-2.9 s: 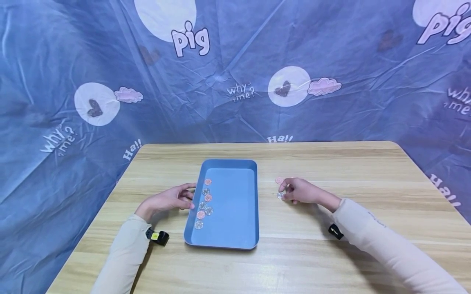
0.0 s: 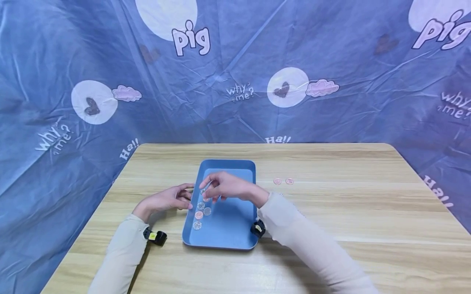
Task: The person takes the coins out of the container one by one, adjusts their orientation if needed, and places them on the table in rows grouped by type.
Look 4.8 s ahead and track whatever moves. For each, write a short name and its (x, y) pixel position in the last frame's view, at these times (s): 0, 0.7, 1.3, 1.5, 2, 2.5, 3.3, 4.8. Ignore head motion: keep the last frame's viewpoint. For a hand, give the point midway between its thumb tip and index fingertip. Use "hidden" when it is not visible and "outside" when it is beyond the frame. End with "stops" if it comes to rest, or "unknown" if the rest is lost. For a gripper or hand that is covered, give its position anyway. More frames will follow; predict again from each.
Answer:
right hand: (205, 194) (204, 202) (207, 211) (209, 213) (210, 215) (211, 214) (212, 216) (206, 208)

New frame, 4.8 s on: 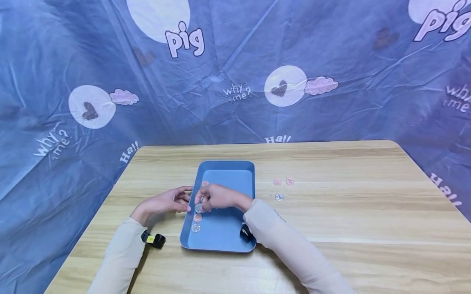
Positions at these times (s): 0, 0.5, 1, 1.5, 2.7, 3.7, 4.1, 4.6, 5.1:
silver coin: (199, 207) (192, 199) (187, 189) (198, 179) (275, 176) (290, 193) stops
right hand: (204, 210) (195, 201) (191, 189) (201, 179) (280, 178) (295, 195) (296, 197) stops

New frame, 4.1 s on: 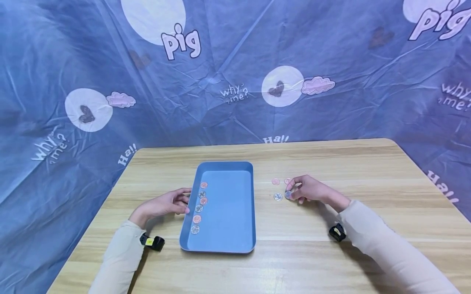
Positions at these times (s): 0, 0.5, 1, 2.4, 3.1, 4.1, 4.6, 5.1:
right hand: (294, 197) (294, 198) (294, 200) (270, 176) (231, 167) (204, 186) (206, 195) (206, 203)

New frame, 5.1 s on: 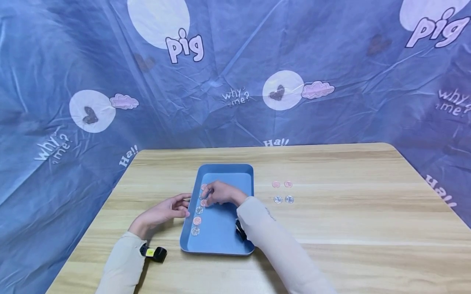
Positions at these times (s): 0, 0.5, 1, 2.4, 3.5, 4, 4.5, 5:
copper coin: (204, 203) (204, 203) (205, 203) (207, 204) (204, 199) (198, 189) (200, 181) (228, 178)
right hand: (206, 204) (206, 205) (207, 206) (209, 208) (204, 202) (200, 189) (203, 182) (230, 179)

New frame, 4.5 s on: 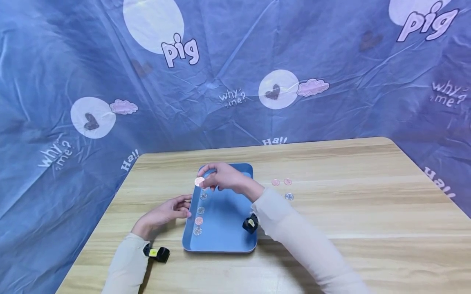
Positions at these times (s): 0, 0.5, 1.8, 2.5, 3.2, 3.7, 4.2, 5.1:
copper coin: (199, 181) (226, 177) (285, 168) (296, 176) (298, 179) stops
right hand: (202, 182) (228, 178) (290, 170) (301, 177) (302, 182) (303, 183) (303, 181) (289, 153)

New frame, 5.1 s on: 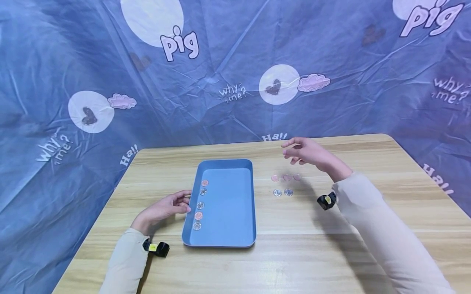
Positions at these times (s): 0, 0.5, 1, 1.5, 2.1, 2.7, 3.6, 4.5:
right hand: (289, 150) (253, 154) (221, 163) (207, 175) (197, 192) (199, 201) (203, 209) (204, 208)

